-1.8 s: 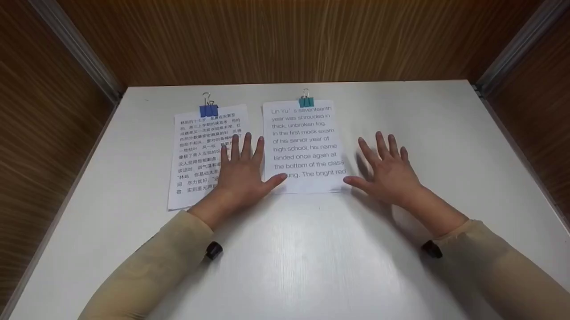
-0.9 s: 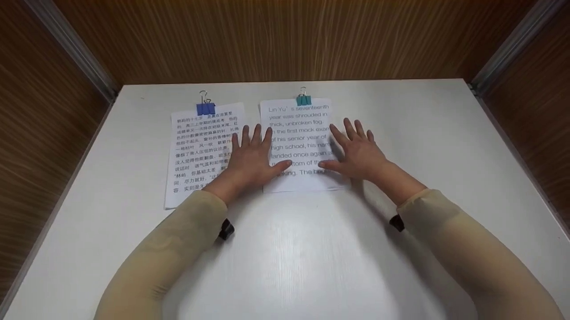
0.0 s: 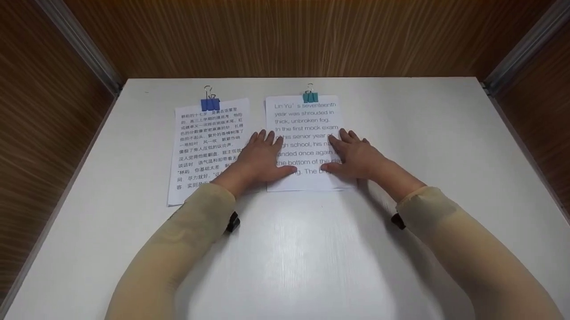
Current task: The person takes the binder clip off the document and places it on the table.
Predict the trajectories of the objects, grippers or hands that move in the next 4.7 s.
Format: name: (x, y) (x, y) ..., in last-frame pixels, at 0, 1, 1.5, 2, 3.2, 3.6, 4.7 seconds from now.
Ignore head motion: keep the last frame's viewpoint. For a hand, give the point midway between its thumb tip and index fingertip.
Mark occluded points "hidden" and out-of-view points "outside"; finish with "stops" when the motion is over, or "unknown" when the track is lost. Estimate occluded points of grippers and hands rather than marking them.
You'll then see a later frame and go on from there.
English text document: (306, 141) (317, 164) (321, 177) (323, 186) (324, 192) stops
teal binder clip: (310, 97) (321, 114) (326, 124) (329, 132) stops
left hand: (294, 150) (302, 173) unknown
right hand: (330, 150) (342, 175) (347, 189) unknown

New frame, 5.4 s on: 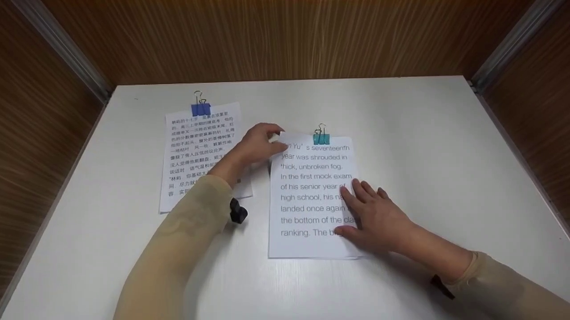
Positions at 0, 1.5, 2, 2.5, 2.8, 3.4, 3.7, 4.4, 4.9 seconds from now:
English text document: (316, 193) (318, 190) (321, 190) (327, 195) stops
teal binder clip: (321, 138) (324, 133) (328, 130) (338, 132) (340, 133) (341, 133) (341, 133) (344, 118) (384, 114)
left hand: (292, 138) (300, 140) (300, 139) (306, 142) (307, 143) (307, 143) (307, 143) (305, 144) (301, 144)

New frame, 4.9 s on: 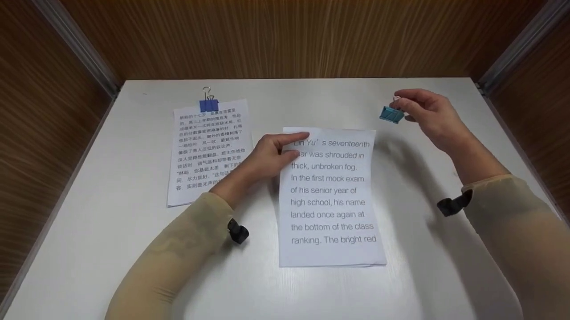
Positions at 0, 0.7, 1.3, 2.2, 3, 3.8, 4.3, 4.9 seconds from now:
teal binder clip: (392, 114) (423, 133) (433, 146) (436, 149) (435, 154) stops
left hand: (309, 141) (306, 141) (306, 142) (307, 141) (306, 141) (303, 137) (303, 137) (308, 190)
right hand: (400, 97) (431, 120) (442, 132) (444, 135) (452, 123) (406, 141) (377, 171) (361, 208)

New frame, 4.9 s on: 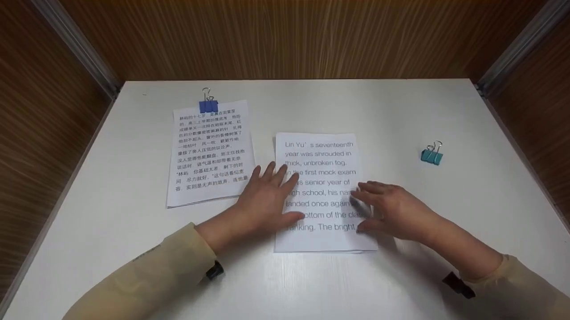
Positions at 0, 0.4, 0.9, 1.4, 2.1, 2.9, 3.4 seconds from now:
English text document: (322, 190) (321, 190) (332, 177) (349, 160) (362, 147) stops
left hand: (306, 192) (302, 214) (312, 198) (330, 179) (344, 164) (349, 160) (328, 155)
right hand: (359, 209) (361, 220) (369, 209) (384, 188) unknown

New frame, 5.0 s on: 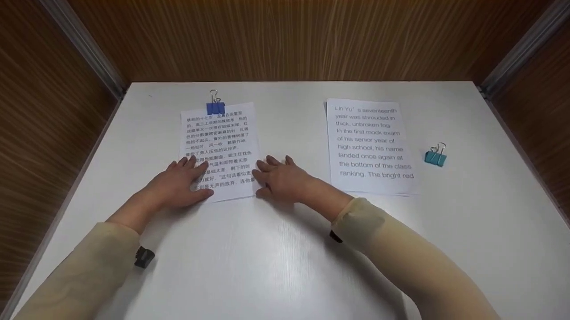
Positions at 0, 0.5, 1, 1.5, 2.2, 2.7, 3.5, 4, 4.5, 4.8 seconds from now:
Chinese text document: (219, 152) (232, 157) (232, 156) (233, 157) (230, 156) (231, 156) (231, 157) (234, 160) (230, 156) (230, 155)
blue binder clip: (216, 108) (230, 111) stops
left hand: (216, 174) (228, 180) (228, 180) (228, 180) (226, 174) (209, 117) (214, 112) (213, 108) (213, 111) (215, 115)
right hand: (260, 180) (275, 188) (275, 186) unknown

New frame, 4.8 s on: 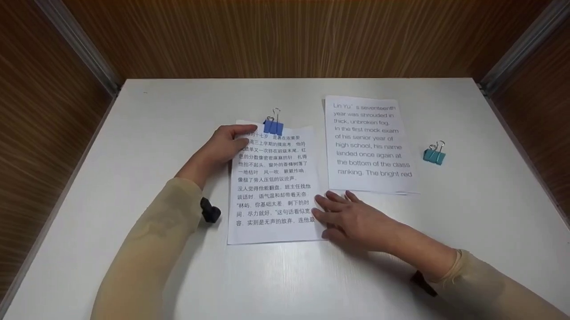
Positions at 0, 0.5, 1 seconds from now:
blue binder clip: (273, 127) (274, 120) (277, 115)
right hand: (323, 219) (322, 219) (329, 194)

